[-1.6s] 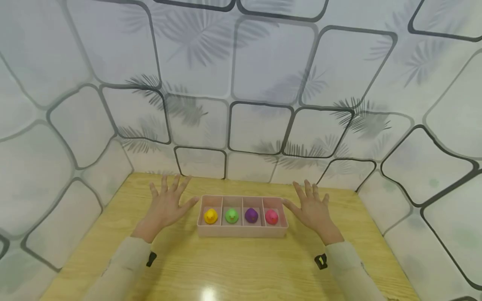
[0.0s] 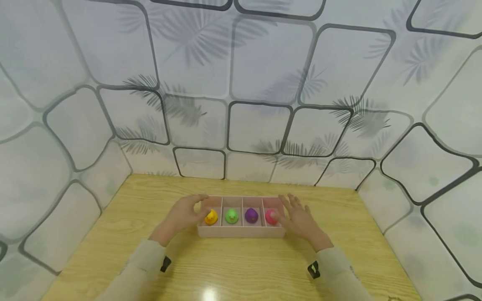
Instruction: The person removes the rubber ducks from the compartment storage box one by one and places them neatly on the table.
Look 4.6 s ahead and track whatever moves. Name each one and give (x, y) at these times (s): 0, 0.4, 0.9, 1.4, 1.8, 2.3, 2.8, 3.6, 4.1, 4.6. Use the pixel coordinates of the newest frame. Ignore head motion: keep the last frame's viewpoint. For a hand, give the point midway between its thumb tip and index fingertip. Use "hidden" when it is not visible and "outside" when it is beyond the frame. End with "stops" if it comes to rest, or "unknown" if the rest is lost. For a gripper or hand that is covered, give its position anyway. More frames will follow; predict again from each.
yellow rubber duck: (212, 217) (212, 217) (211, 217) (210, 217) (211, 217) (212, 217) (210, 207) (198, 200) (191, 201) (184, 206)
left hand: (209, 203) (213, 207) (211, 215) (211, 218) (212, 217) (213, 217) (212, 208) (201, 200) (191, 201) (185, 206)

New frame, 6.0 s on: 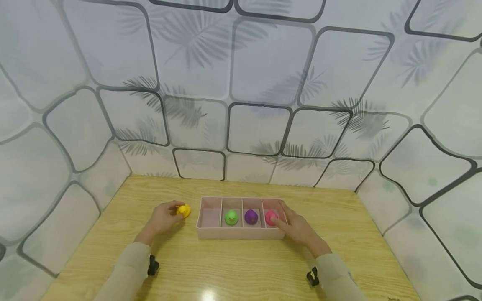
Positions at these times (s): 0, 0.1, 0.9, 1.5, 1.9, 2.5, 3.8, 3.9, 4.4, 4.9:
left hand: (184, 211) (184, 211) (186, 199) (205, 199) (215, 203) (228, 210) (232, 216) stops

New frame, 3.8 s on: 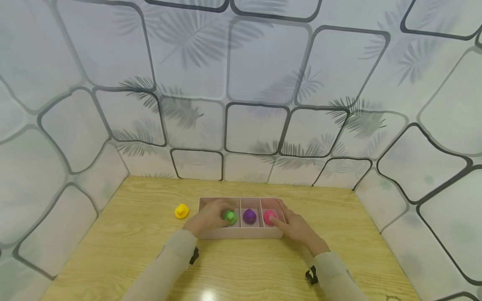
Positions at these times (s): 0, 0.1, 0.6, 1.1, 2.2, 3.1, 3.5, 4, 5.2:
green rubber duck: (230, 217) (230, 217) (230, 217) (230, 218) (227, 207) (212, 197) (197, 197) (182, 199) (169, 205)
left hand: (230, 216) (231, 217) (231, 217) (231, 219) (228, 208) (214, 196) (200, 196) (184, 198) (168, 205)

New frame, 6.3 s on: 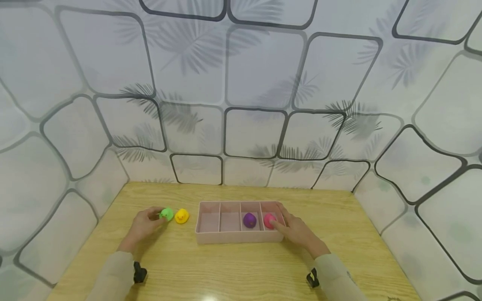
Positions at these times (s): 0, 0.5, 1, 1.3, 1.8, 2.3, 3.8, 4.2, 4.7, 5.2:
left hand: (166, 215) (166, 216) (166, 215) (166, 216) (166, 209) (184, 196) (234, 207) (240, 209) (247, 211) (250, 215)

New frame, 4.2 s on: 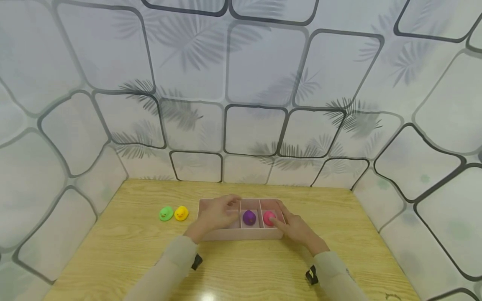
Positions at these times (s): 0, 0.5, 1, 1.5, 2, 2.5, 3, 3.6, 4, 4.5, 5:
purple rubber duck: (249, 217) (249, 217) (249, 218) (249, 217) (250, 217) (250, 217) (251, 217) (250, 215) (248, 208) (243, 202) (235, 197)
left hand: (240, 206) (247, 209) (250, 212) (252, 215) (253, 216) (253, 219) (254, 217) (253, 214) (251, 210) (246, 204) (237, 197)

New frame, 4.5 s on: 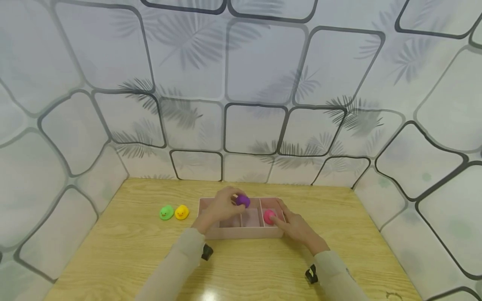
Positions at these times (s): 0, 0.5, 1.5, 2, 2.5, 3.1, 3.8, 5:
purple rubber duck: (243, 201) (235, 196) (211, 193) (197, 195) (184, 196) (169, 197) (155, 200) (151, 209)
left hand: (246, 203) (237, 196) (213, 193) (199, 194) (186, 195) (171, 195) (156, 199) (151, 209)

